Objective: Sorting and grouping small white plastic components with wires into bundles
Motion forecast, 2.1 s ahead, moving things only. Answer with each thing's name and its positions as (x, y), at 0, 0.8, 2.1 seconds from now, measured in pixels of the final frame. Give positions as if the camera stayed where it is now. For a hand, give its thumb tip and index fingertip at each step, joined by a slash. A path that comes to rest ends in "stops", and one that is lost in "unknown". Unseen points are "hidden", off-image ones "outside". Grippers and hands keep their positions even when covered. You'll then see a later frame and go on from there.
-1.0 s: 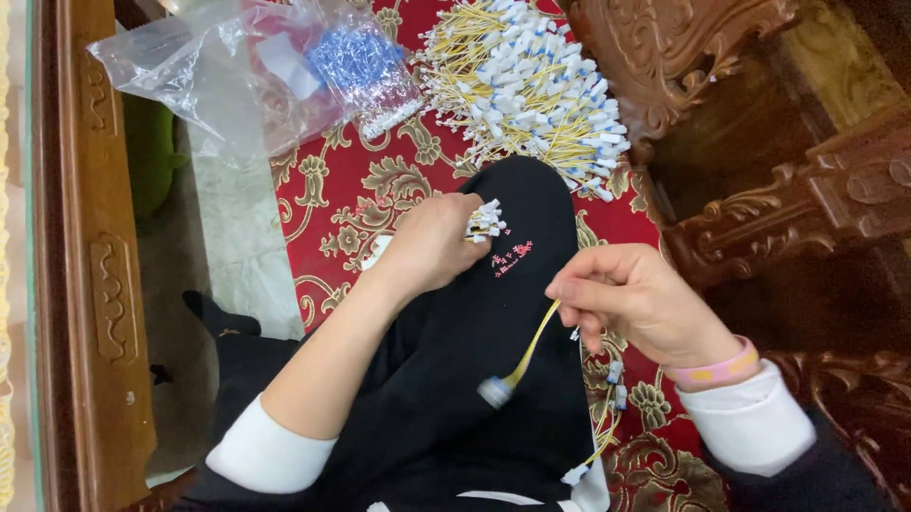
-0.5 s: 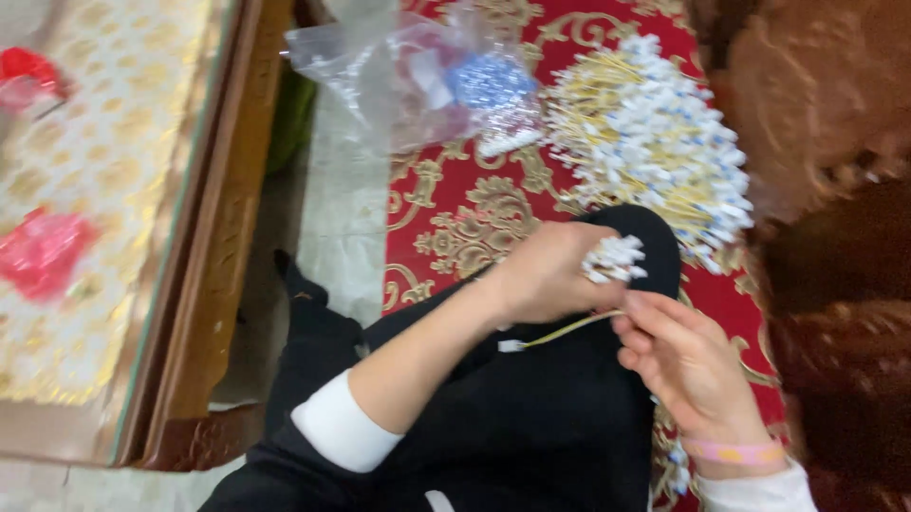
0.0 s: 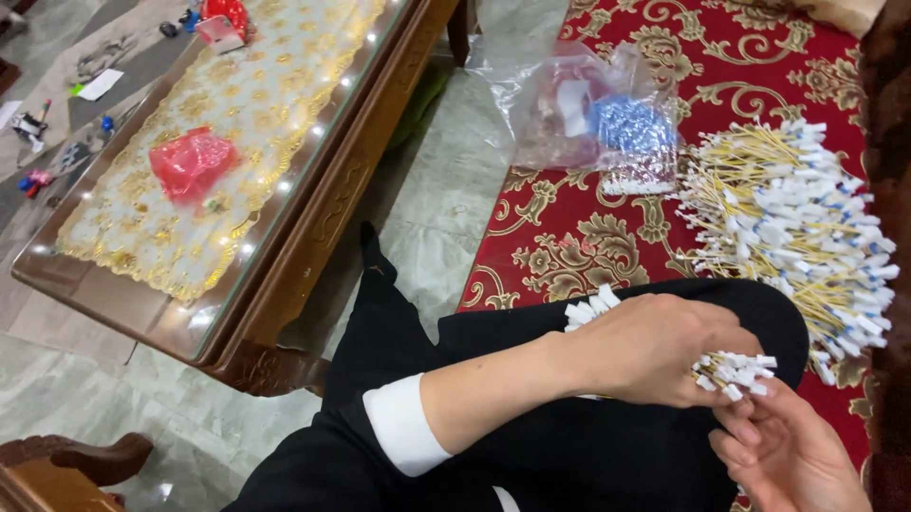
bundle of yellow wires with white connectors: (729, 373) (694, 368) (716, 351)
left hand: (719, 399)/(743, 360) (692, 389)/(706, 361) (728, 401)/(742, 378)
right hand: (760, 382)/(736, 377) (736, 390)/(709, 376) (741, 400)/(718, 383)

